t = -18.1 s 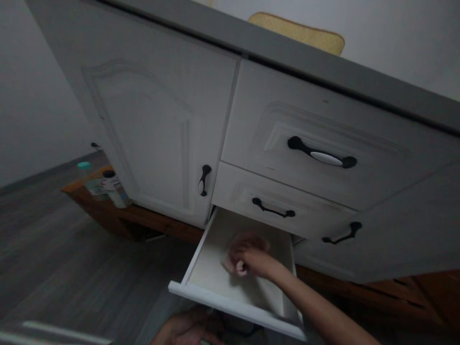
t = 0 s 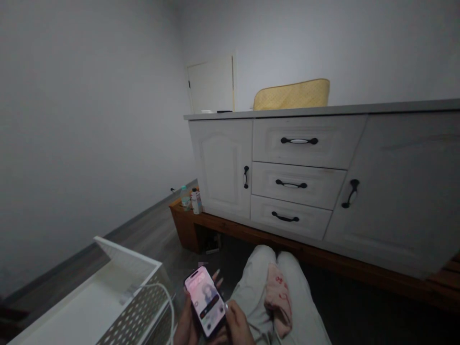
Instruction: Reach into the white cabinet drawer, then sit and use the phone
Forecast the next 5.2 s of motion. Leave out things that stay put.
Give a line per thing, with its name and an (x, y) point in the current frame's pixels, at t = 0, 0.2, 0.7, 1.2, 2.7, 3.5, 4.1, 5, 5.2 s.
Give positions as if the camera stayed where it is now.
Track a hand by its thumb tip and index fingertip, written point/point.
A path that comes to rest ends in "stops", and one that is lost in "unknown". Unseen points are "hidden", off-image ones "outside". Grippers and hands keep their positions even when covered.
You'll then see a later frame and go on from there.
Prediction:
smartphone: (206, 301) (208, 301) (215, 310) stops
left hand: (189, 290)/(209, 279) (196, 276)/(225, 283) (204, 283)/(229, 292) (209, 286)/(215, 284) (207, 284)/(219, 290) (208, 286)/(218, 291) (208, 287)/(216, 285) (217, 301)/(218, 281) (215, 296)/(216, 279)
right hand: (226, 308)/(220, 314) (210, 338)/(206, 322) (212, 342)/(210, 311) (213, 344)/(213, 307) outside/(211, 310) outside/(211, 311) outside/(212, 312) outside/(213, 309) outside/(214, 309)

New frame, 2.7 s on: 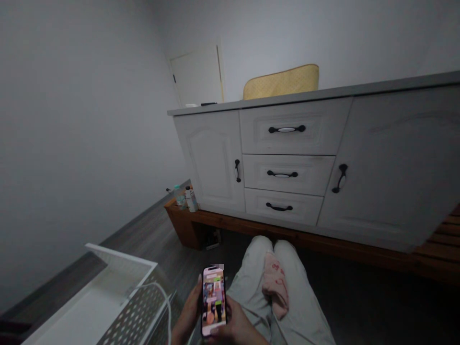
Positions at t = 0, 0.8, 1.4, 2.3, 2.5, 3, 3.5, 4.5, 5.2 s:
left hand: (204, 278)/(216, 283) (204, 280)/(215, 283) (205, 281)/(214, 278) (214, 293)/(215, 274) (212, 289)/(213, 272) (213, 293)/(215, 272) (213, 294)/(214, 274) (215, 298)/(217, 274) (209, 290)/(215, 275)
right hand: (212, 343)/(208, 302) (213, 340)/(209, 303) (214, 344)/(210, 304) outside/(211, 301) outside/(212, 301) (216, 343)/(212, 300) (215, 344)/(212, 301) (217, 333)/(216, 295) (219, 315)/(215, 296)

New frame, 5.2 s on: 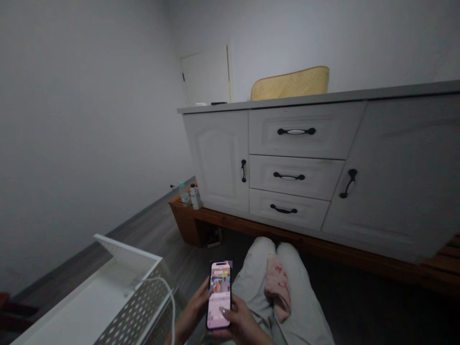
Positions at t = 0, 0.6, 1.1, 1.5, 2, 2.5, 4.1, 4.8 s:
left hand: (212, 287)/(218, 273) (215, 294)/(219, 272) (210, 285)/(216, 275) (209, 284)/(216, 276) (212, 283)/(216, 276) (223, 293)/(219, 276) (207, 278)/(213, 292) (205, 279)/(217, 288)
right hand: (222, 313)/(218, 294) (223, 315)/(218, 294) (221, 324)/(218, 295) (220, 333)/(218, 295) (218, 333)/(216, 295) (218, 338)/(216, 293) stops

